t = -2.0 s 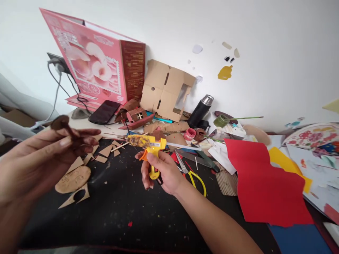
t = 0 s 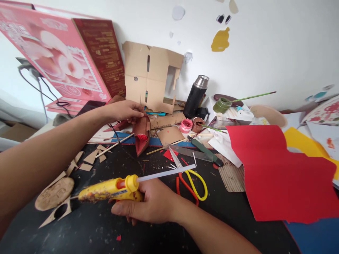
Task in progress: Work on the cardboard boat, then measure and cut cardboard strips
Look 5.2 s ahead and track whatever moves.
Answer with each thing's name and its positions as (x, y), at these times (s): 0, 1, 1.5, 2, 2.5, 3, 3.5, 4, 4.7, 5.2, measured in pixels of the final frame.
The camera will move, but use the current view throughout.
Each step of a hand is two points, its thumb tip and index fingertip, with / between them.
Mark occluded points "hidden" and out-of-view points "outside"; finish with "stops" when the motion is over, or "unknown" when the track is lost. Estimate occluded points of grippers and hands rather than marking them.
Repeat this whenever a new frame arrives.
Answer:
yellow hot glue gun: (114, 190) (163, 141) (167, 141) (171, 142) (173, 145) (170, 147) stops
small stick with round cardboard disc: hidden (117, 108) (133, 121) (144, 125) (145, 128) stops
left hand: (146, 118)/(144, 118) (108, 116)/(107, 118) (124, 125)/(124, 126) (133, 127)/(133, 127) (134, 130)/(134, 130) stops
right hand: (102, 222)/(116, 210) (152, 147)/(150, 150) (157, 145)/(158, 153) (164, 146)/(165, 158) (167, 148)/(173, 163) (165, 150)/(167, 161) (164, 150)/(167, 160) (165, 150)/(170, 161) stops

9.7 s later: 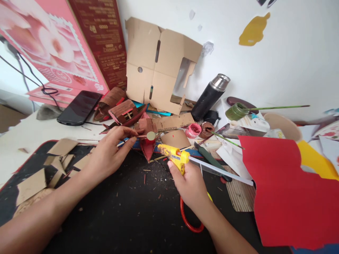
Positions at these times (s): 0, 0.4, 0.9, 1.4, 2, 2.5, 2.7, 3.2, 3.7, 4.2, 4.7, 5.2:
yellow hot glue gun: (175, 156) (176, 156) (176, 156) (176, 156) (176, 156) (175, 157) (175, 157) (177, 158) (191, 161) (132, 197) (93, 206) (87, 226)
small stick with round cardboard disc: (150, 135) (150, 136) (150, 136) (150, 136) (149, 136) (149, 136) (149, 137) (150, 136) (148, 133) (132, 123) (133, 129) (137, 136)
left hand: (135, 137)/(136, 136) (136, 138)/(136, 136) (135, 138)/(136, 137) (135, 138)/(135, 136) (135, 138)/(136, 137) (135, 138)/(136, 137) (135, 138)/(136, 136) (136, 138)/(135, 137) (137, 136)/(136, 135) (121, 131)/(120, 128) (117, 134)/(117, 130) (122, 137)/(121, 133)
right hand: (171, 161)/(174, 174) (170, 161)/(174, 173) (170, 161)/(174, 173) (171, 161)/(173, 172) (171, 162)/(177, 175) (171, 163)/(173, 175) (171, 163)/(173, 175) (171, 163)/(177, 176) (180, 163)/(177, 178) (142, 197)/(138, 183) (104, 206)/(113, 188) (101, 216)/(109, 194)

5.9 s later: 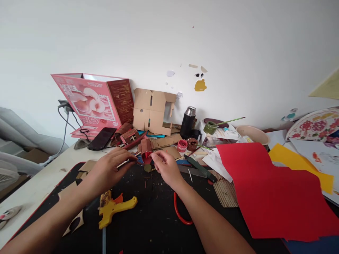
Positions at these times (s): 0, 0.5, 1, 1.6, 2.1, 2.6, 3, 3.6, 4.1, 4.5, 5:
yellow hot glue gun: (111, 208) (111, 208) (111, 208) (131, 203) (103, 184) (91, 173) (80, 177) stops
small stick with round cardboard disc: (147, 166) (146, 166) (147, 173) (150, 171) (149, 170) (152, 168) (150, 171) (149, 174) (149, 161) (147, 160) (146, 158)
left hand: (134, 161)/(136, 162) (139, 161)/(142, 161) (139, 163)/(143, 154) (130, 205)/(133, 204) (109, 183)/(115, 180) (101, 170)/(103, 169) (132, 163)/(137, 155) (141, 162)/(142, 164) (139, 155)/(140, 156) (141, 156)/(142, 157) (142, 156)/(143, 157)
right hand: (151, 153)/(151, 160) (145, 161)/(146, 166) (143, 165)/(145, 172) (147, 161)/(149, 168) (146, 162)/(148, 168) (149, 160)/(151, 167) (147, 163)/(148, 169) (145, 165)/(146, 171) (153, 160)/(151, 160) (152, 164)/(151, 160) (152, 165)/(152, 159)

